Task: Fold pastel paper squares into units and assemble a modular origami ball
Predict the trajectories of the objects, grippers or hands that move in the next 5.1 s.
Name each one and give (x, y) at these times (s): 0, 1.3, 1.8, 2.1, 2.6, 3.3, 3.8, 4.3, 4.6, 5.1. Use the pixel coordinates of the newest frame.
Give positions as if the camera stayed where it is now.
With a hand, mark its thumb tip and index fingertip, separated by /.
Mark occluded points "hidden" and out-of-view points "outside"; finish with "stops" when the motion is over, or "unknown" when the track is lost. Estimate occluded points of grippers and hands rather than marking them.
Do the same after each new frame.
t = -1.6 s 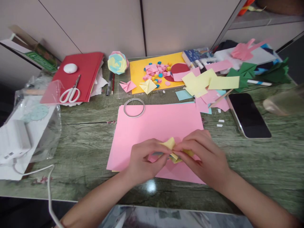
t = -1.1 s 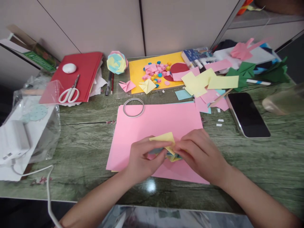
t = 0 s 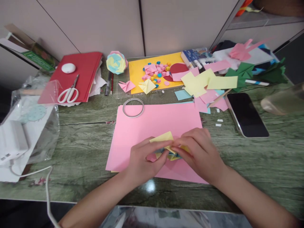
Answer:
yellow and blue origami assembly: (169, 148) (168, 144) (167, 140) (167, 143) (165, 141) (167, 142) (169, 141) (169, 141) (169, 140) (170, 139)
left hand: (167, 152)/(173, 143) (161, 143)/(164, 139) (156, 139)/(158, 134) (156, 140)/(157, 134) (154, 138)/(154, 134) (155, 138)/(154, 129) (157, 138)/(155, 131) (157, 139)/(158, 136) (156, 140)/(159, 139) (154, 143)/(163, 143)
right hand: (175, 145)/(176, 148) (192, 131)/(196, 136) (180, 140)/(183, 122) (182, 142)/(182, 122) (178, 136)/(171, 134) (174, 142)/(173, 137) (179, 139)/(186, 125) (184, 139)/(183, 140) (184, 138)/(186, 132) (185, 138)/(184, 131)

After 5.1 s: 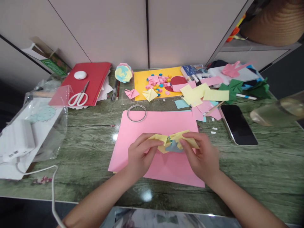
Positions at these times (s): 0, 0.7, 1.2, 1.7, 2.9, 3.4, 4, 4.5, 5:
left hand: (156, 145)/(164, 145) (155, 142)/(162, 142) (154, 141)/(161, 141) (156, 143)/(162, 142) (161, 143)/(160, 141) (161, 143)/(159, 141) (164, 143)/(156, 135) (160, 140)/(158, 135) (162, 143)/(158, 137)
right hand: (183, 142)/(183, 136) (181, 141)/(182, 134) (178, 141)/(176, 134) (178, 142)/(176, 136) (172, 142)/(179, 132) (171, 142)/(180, 131) (171, 142)/(180, 130) (171, 142)/(180, 129) (170, 145)/(178, 127)

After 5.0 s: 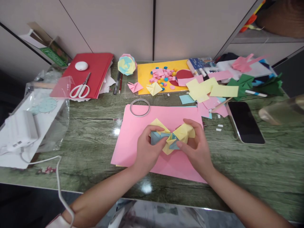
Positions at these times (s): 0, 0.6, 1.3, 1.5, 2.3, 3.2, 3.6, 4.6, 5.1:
yellow and blue origami assembly: (171, 136) (172, 136) (173, 137) (173, 139) (173, 140) (174, 141) (174, 140) (173, 142) (171, 138)
left hand: (167, 138)/(163, 132) (168, 137)/(164, 132) (166, 139)/(167, 135) (166, 138)/(168, 136) (163, 140)/(170, 139) (160, 141)/(170, 141) (162, 143)/(172, 144) (162, 142)/(170, 142) (163, 136)/(161, 128)
right hand: (176, 140)/(184, 122) (174, 139)/(184, 121) (177, 138)/(188, 122) (180, 140)/(182, 131) (181, 140)/(178, 139) (184, 138)/(178, 136) (186, 139)/(182, 139) (180, 139)/(180, 135) (183, 134)/(183, 133)

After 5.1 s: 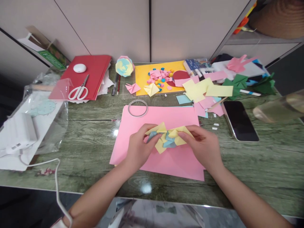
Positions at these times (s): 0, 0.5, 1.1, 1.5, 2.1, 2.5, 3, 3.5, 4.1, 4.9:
left hand: (160, 136)/(158, 128) (159, 137)/(163, 130) (156, 138)/(165, 137) stops
right hand: (179, 133)/(179, 132) (180, 134)/(180, 131) (180, 135)/(182, 133) (179, 135)/(178, 135) (176, 137)/(170, 135) (174, 137)/(172, 137) (175, 138)/(169, 136) (176, 136)/(171, 128) (176, 136)/(175, 125) (179, 135)/(175, 133)

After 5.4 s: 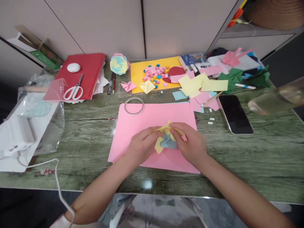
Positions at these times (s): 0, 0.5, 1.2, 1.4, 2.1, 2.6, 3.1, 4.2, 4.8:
left hand: (155, 135)/(162, 136) (155, 136)/(162, 135) (154, 133)/(161, 133) (153, 133)/(160, 132) (156, 137)/(163, 135) (156, 138)/(163, 136) (155, 137)/(162, 136) (156, 135)/(160, 134) (156, 133)/(153, 118)
right hand: (174, 131)/(168, 126) (173, 130)/(167, 129) (173, 131)/(167, 132) (172, 131)/(167, 133) (173, 133)/(166, 133) (171, 136)/(163, 135) (171, 131)/(168, 129) (172, 132)/(170, 126) (172, 133)/(164, 129)

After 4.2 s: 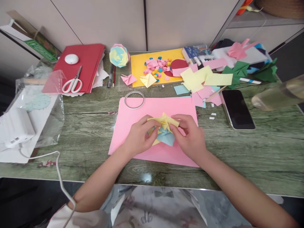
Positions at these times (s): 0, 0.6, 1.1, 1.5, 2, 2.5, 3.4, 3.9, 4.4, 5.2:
yellow and blue origami assembly: (164, 129) (162, 128) (163, 130) (162, 131) (161, 133) (160, 132) (160, 135) (161, 134) stops
left hand: (157, 129)/(161, 128) (157, 127)/(154, 111) (158, 127)/(161, 123) (158, 126)/(161, 124) (158, 128)/(161, 127) (157, 127)/(161, 125) (158, 130)/(162, 129) (158, 130)/(159, 130) (159, 132)/(161, 120) (160, 130)/(156, 132)
right hand: (173, 126)/(170, 119) (173, 127)/(165, 123) (172, 127)/(164, 127) (171, 128)/(163, 129) (169, 129)/(163, 132) (170, 128)/(165, 128) (169, 132)/(163, 132) (170, 129)/(167, 128) (171, 130)/(169, 132) (168, 130)/(171, 118)

